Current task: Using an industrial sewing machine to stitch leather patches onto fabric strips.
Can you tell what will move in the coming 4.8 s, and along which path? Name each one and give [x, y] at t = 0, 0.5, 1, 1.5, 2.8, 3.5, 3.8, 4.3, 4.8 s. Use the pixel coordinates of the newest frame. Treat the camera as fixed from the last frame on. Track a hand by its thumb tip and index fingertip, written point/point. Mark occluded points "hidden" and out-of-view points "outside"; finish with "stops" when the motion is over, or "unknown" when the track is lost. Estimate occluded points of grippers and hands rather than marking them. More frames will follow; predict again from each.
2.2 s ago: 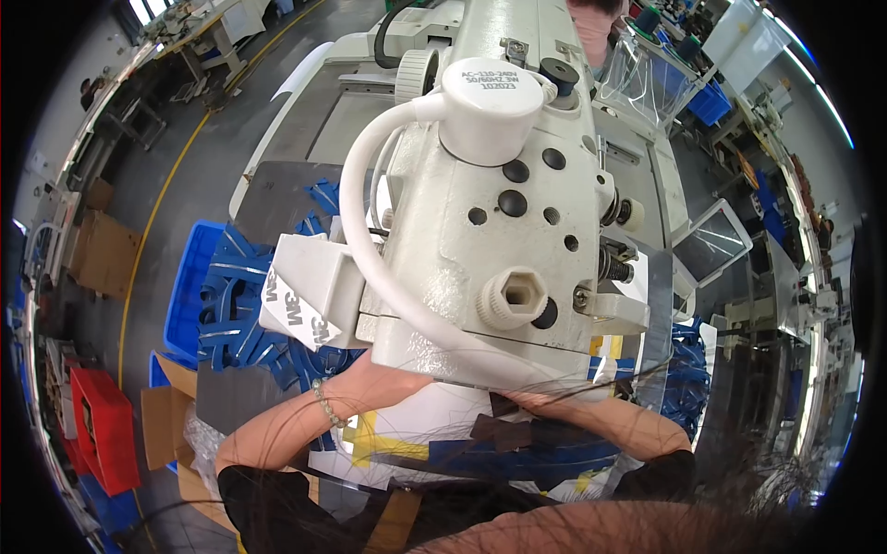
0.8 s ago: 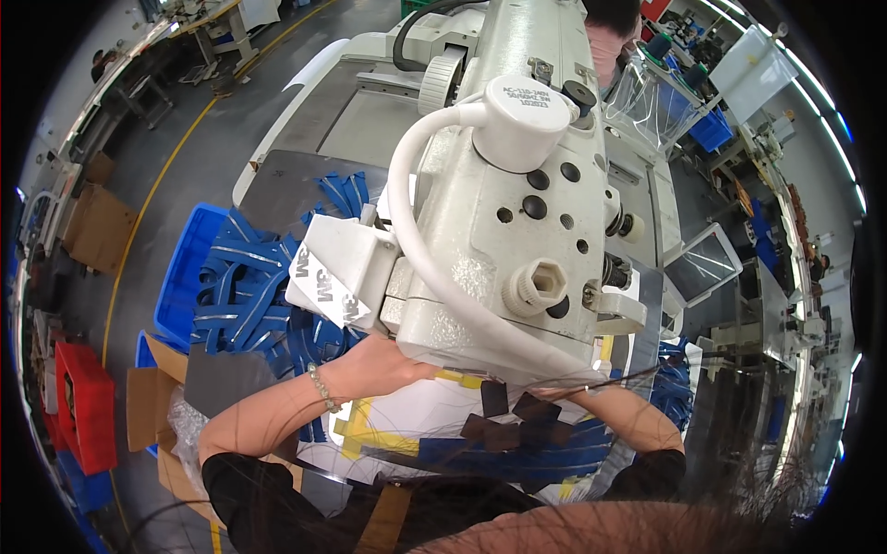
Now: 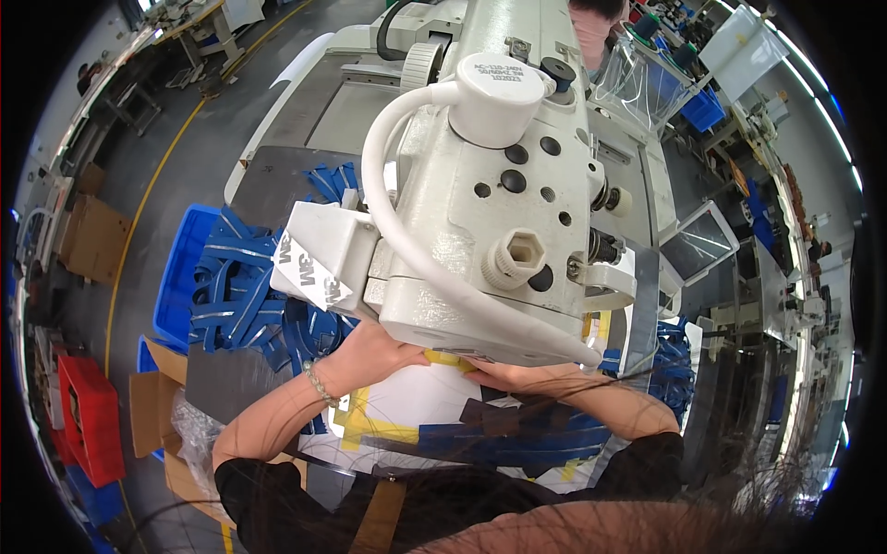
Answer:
left hand: [425, 368]/[432, 341] [425, 370]/[432, 341] [431, 370]/[430, 364] [462, 364]/[466, 354] [424, 365]/[435, 354] [435, 385]/[412, 386] [433, 386]/[412, 384] [426, 377]/[436, 360] [467, 422]/[472, 382]
right hand: [478, 370]/[465, 346] [483, 374]/[476, 354] [502, 371]/[493, 358] [502, 362]/[496, 351] [504, 355]/[498, 345] [483, 348]/[481, 352] [484, 347]/[478, 352] [508, 362]/[497, 357] [513, 370]/[505, 356]

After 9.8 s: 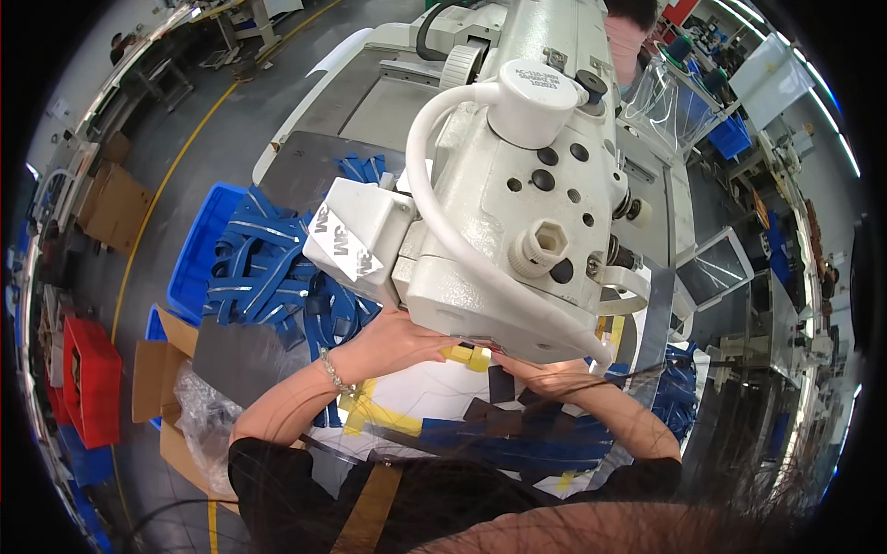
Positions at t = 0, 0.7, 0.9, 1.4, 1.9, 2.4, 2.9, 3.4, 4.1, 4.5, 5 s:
blue zipper strip: [618, 370] hidden hidden hidden hidden hidden hidden hidden [583, 368] stops
left hand: [444, 366]/[449, 334] [441, 366]/[450, 330] [440, 359]/[454, 340] [440, 361]/[453, 346] [441, 358]/[454, 342] [441, 358]/[454, 342] [433, 356]/[447, 351] [426, 363]/[437, 358] [437, 349]/[466, 334] [437, 349]/[461, 334] [438, 354]/[451, 324]
right hand: [518, 367]/[511, 356] [523, 377]/[508, 363] [523, 377]/[508, 364] [526, 378]/[507, 361] [522, 381]/[506, 364] [521, 384]/[500, 363] [504, 379]/[492, 358] [501, 380]/[486, 357] [497, 368]/[486, 345] [488, 365]/[482, 336] [487, 367]/[479, 338]

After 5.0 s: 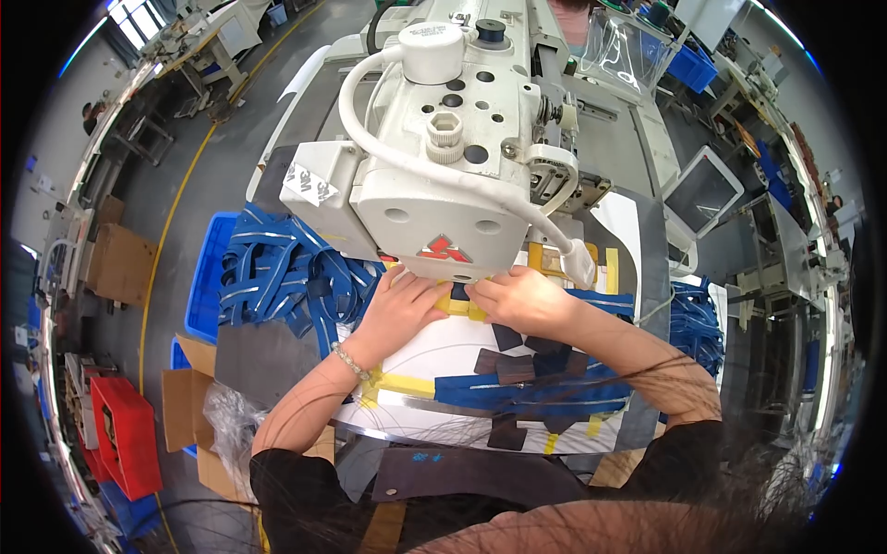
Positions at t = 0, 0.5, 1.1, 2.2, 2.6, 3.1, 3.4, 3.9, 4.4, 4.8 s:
blue zipper strip: [588, 302] [594, 303] [593, 299] [589, 295] [586, 284] [580, 286] [586, 283] [589, 302] [584, 313] [587, 311]
left hand: [441, 317]/[447, 285] [441, 318]/[453, 291] [437, 316]/[449, 288] [422, 310]/[433, 285] [426, 296]/[427, 263] [429, 295]/[436, 261] [431, 296]/[436, 261] [438, 318]/[424, 280] stops
right hand: [491, 322]/[477, 293] [492, 314]/[475, 290] [483, 318]/[470, 289] [480, 311]/[470, 289] [476, 296]/[474, 279] [478, 302]/[475, 284] [484, 302]/[474, 277] [485, 291]/[480, 252] [489, 316]/[475, 297] [491, 290]/[496, 285]

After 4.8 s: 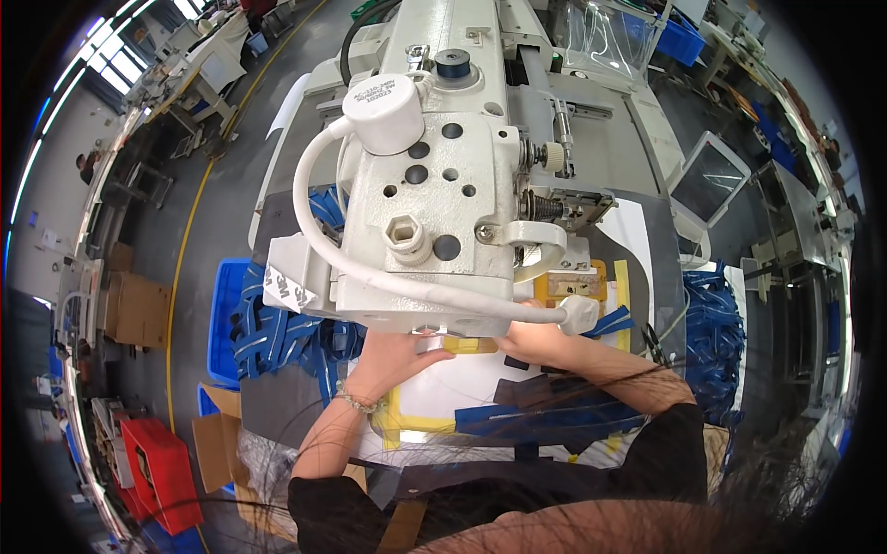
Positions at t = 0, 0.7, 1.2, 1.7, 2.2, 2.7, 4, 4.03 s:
blue zipper strip: [599, 327] [534, 335] [527, 413] [359, 388] [296, 365] [448, 447] [448, 428] [447, 428]
left hand: [453, 354]/[436, 321] [475, 353]/[468, 336] [470, 425]/[480, 407] [299, 381]/[321, 350] [252, 372]/[259, 358] [426, 531]/[454, 524] [405, 510]/[437, 511] [405, 509]/[437, 510]
right hand: [500, 316]/[504, 311] [538, 360]/[517, 338] [505, 463]/[481, 462] [528, 442]/[504, 440] [539, 425]/[524, 414] [454, 423]/[430, 415] [449, 413]/[450, 415] [449, 413]/[449, 415]

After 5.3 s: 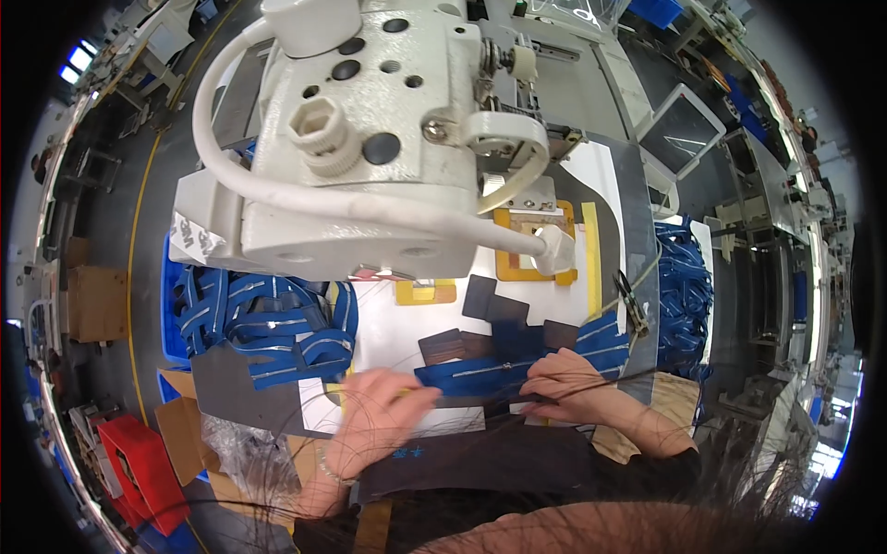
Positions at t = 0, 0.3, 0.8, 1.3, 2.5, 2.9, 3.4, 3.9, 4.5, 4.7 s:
dark leather patch: hidden [508, 424] [501, 424] [483, 376] [452, 330] [452, 333] [450, 333] [451, 337] [456, 324] [452, 326]
left hand: [420, 415]/[425, 395] [492, 436]/[505, 414] [489, 431]/[503, 409] [477, 389]/[480, 363] [451, 332]/[438, 333] [452, 329]/[438, 333] [447, 335]/[423, 350] [452, 344]/[423, 353] [456, 337]/[437, 341] [445, 323]/[431, 329]
right hand: [530, 411]/[531, 393] [530, 429]/[530, 413] [522, 432]/[520, 411] [515, 372]/[514, 373] [465, 346]/[459, 332] [467, 346]/[462, 337] [466, 346]/[461, 338] [462, 354]/[459, 344] [467, 336]/[473, 340] [462, 337]/[470, 340]

